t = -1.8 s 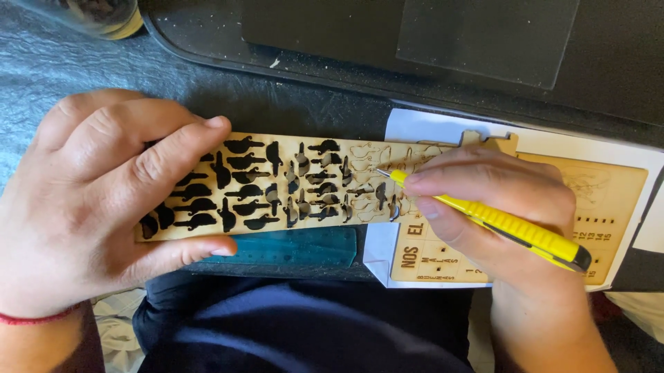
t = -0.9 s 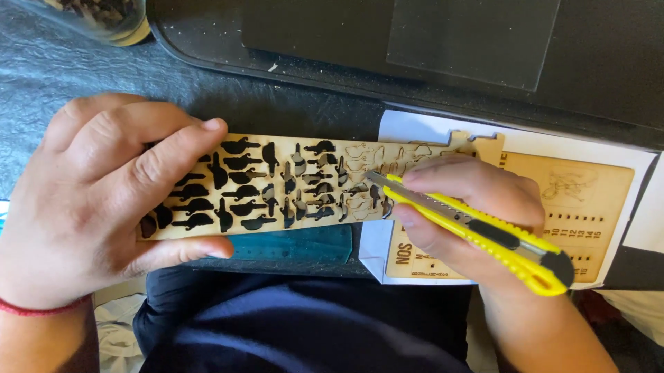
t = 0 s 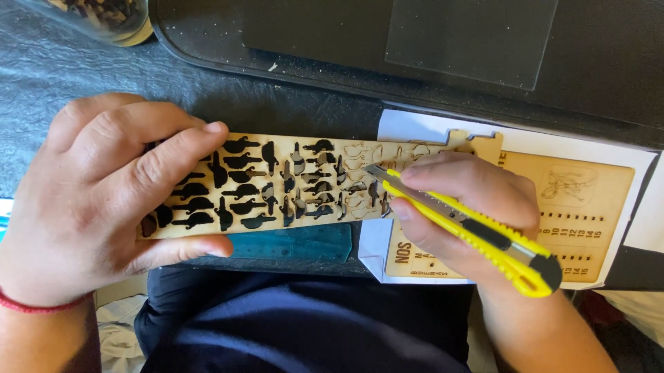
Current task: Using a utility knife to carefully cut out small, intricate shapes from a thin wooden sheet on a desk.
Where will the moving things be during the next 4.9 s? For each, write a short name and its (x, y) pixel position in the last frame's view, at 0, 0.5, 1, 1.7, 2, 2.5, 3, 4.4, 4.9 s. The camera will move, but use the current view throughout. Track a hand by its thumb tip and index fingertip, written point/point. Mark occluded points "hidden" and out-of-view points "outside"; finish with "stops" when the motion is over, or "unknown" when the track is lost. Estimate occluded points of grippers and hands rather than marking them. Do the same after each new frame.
yellow utility knife: (467, 226) (447, 248) (458, 239) (465, 235) (461, 233) (459, 234) (452, 234) (447, 245) (450, 247)
right hand: (391, 204)/(403, 180) (364, 216)/(387, 201) (384, 207)/(404, 195) (392, 208)/(405, 186) (391, 208)/(403, 186) (389, 209)/(402, 187) (384, 203)/(394, 188) (382, 224)/(382, 205) (392, 223)/(389, 208)

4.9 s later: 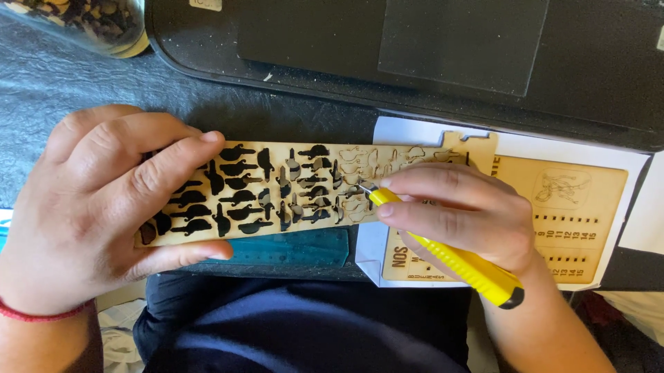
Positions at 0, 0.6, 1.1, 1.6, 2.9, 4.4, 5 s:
yellow utility knife: (444, 250) (475, 234) (467, 228) (458, 228) (485, 192) (476, 160) (473, 162)
left hand: (226, 255)/(213, 137) (226, 256)/(213, 136) (226, 257)/(213, 136) (226, 256)/(213, 136) (229, 247)/(223, 135) (231, 243)/(229, 132) (231, 241)/(227, 130)
right hand: (387, 227)/(384, 212) (407, 213)/(408, 205) (398, 212)/(396, 196) (387, 212)/(390, 200) (425, 182)/(424, 138) (405, 173)/(399, 153) (402, 178)/(396, 152)

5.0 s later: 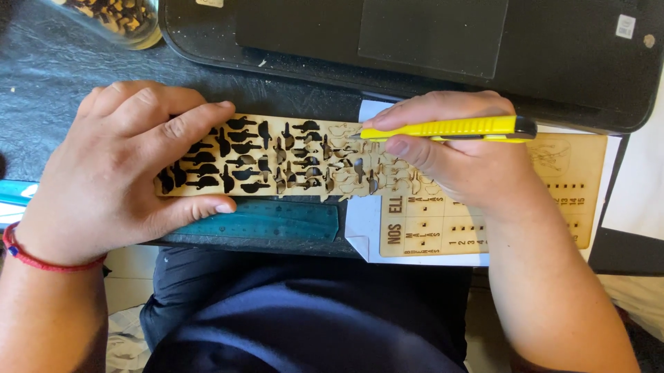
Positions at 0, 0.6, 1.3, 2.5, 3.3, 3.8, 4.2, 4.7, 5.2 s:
yellow utility knife: (446, 130) (446, 128) (450, 127) (458, 125) (460, 124) (454, 130) (452, 132) (451, 133) (447, 138)
right hand: (385, 148)/(378, 125) (388, 148)/(380, 129) (390, 149)/(384, 126) (395, 149)/(393, 128) (395, 139)/(390, 122) (390, 146)/(384, 127) (391, 151)/(384, 129) (390, 153)/(384, 130) (387, 158)/(379, 134)

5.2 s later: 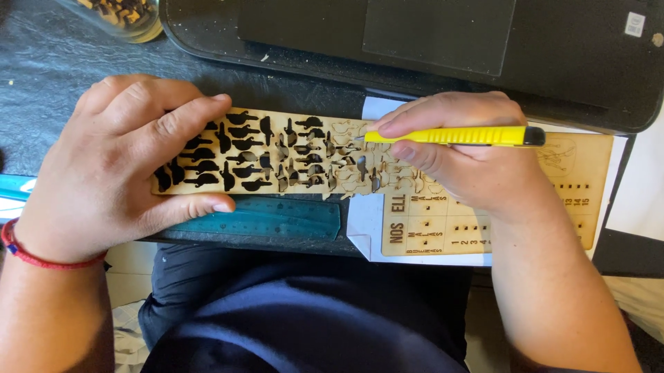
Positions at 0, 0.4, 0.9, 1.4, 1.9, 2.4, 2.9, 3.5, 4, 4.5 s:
yellow utility knife: (452, 136) (458, 130) (460, 128) (463, 127) (462, 129) (436, 134) (433, 131) (450, 116) (436, 122) (455, 119)
right hand: (391, 156)/(384, 132) (396, 152)/(392, 129) (396, 152)/(393, 129) (401, 145)/(394, 124) (399, 150)/(394, 126) (376, 155)/(369, 129) (375, 154)/(367, 128) (386, 123)/(380, 107) (375, 135)/(369, 112) (387, 130)/(381, 109)

